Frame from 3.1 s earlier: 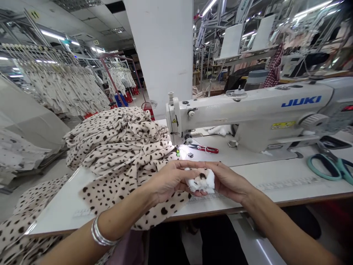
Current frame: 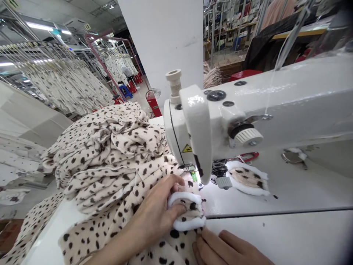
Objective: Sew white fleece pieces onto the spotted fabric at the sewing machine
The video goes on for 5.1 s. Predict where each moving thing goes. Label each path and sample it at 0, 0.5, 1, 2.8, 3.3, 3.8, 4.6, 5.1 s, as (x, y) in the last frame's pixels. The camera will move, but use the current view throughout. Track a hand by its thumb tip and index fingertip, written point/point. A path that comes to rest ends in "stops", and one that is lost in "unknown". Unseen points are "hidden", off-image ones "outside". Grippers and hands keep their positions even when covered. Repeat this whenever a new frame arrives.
white-edged spotted fleece ear piece: (188, 211) (194, 211) (195, 213) (194, 190) (191, 185) (191, 186) (192, 187) hidden
beige spotted fleece garment: (141, 225) (135, 224) (129, 225) (147, 229) (147, 227) (145, 226) (145, 228) (143, 221)
red thread snips: (247, 157) (247, 157) (240, 167) (208, 183) (207, 182) (208, 184) (208, 184) (215, 179)
left hand: (179, 204)/(183, 193) (189, 219)/(199, 209) (191, 226)/(201, 213) (191, 195)/(197, 189) (187, 198)/(198, 191) (190, 196)/(198, 195) (192, 194)/(196, 191) (187, 183)/(190, 185)

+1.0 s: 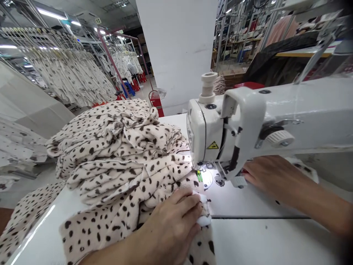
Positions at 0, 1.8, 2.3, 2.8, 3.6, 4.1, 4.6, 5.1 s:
white-edged spotted fleece ear piece: (202, 210) (201, 189) (198, 184) (199, 184) (200, 186) hidden hidden hidden
beige spotted fleece garment: (138, 217) (155, 222) (155, 220) (153, 219) (153, 221) (151, 214) stops
red thread snips: (244, 172) (213, 184) (212, 183) (213, 185) (213, 185) (220, 181) (237, 167) (251, 175)
left hand: (200, 222)/(208, 210) (199, 193)/(204, 188) (194, 195)/(205, 190) (198, 194)/(205, 194) (200, 192)/(203, 190) (195, 181)/(196, 183) (190, 180)/(198, 182) (190, 180)/(201, 181)
right hand: (250, 164)/(256, 176) (223, 188)/(221, 185) (222, 186)/(230, 191) (221, 187)/(237, 200) (223, 186)/(231, 193) (228, 177)/(235, 182) (235, 174)/(228, 172) (219, 211)/(205, 214)

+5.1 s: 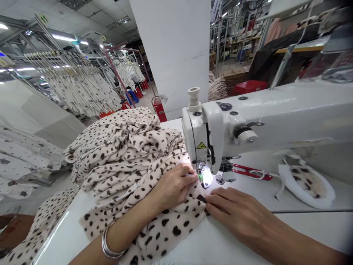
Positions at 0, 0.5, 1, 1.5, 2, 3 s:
beige spotted fleece garment: (154, 210) (156, 204) (156, 205) (153, 210) (149, 241) (158, 234)
left hand: (190, 179)/(200, 180) (193, 177)/(199, 179) (191, 175)/(194, 182) (190, 177)/(197, 182) (185, 208)/(194, 206) (167, 205)/(173, 217)
right hand: (218, 207)/(205, 210) (226, 204)/(211, 208) (220, 203)/(207, 205) (217, 204)/(213, 214) (206, 245)/(215, 252) (226, 223)/(219, 235)

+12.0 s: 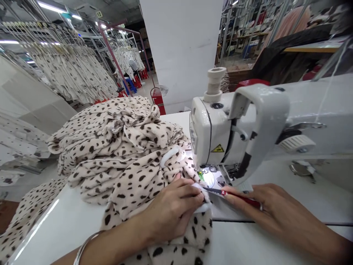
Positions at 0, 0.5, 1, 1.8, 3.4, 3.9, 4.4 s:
white-edged spotted fleece ear piece: (201, 199) (204, 209) (203, 194) (201, 189) (199, 187) (200, 184) (198, 182)
red thread snips: (234, 196) hidden hidden (231, 192) (218, 189) (215, 183) (216, 186)
left hand: (197, 205)/(211, 204) (197, 216)/(211, 214) (198, 199)/(211, 196) (197, 194)/(207, 189) (200, 194)/(206, 196) (196, 186)/(202, 191) (199, 189)/(202, 189)

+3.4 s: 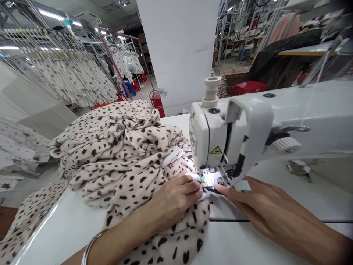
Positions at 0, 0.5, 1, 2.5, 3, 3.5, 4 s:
white-edged spotted fleece ear piece: (172, 158) (171, 159) (172, 159) (173, 158) (173, 157) (149, 204) (150, 179)
white-edged spotted fleece ear piece: (199, 187) (200, 185) (198, 183) hidden hidden (190, 252) (175, 251)
beige spotted fleece garment: (157, 208) (158, 209) (157, 209) (157, 218) (155, 220) outside outside
red thread snips: (218, 189) (215, 184) (215, 186) (258, 171) stops
left hand: (200, 195)/(206, 196) (196, 186)/(202, 191) (199, 189)/(202, 190) (187, 176)/(196, 183) (185, 177)/(197, 182) outside (142, 193)/(144, 184)
right hand: (229, 198)/(226, 204) (227, 191)/(242, 203) (227, 195)/(245, 209) outside/(196, 228) outside/(196, 239) (212, 227)/(216, 235) (182, 251)/(189, 246)

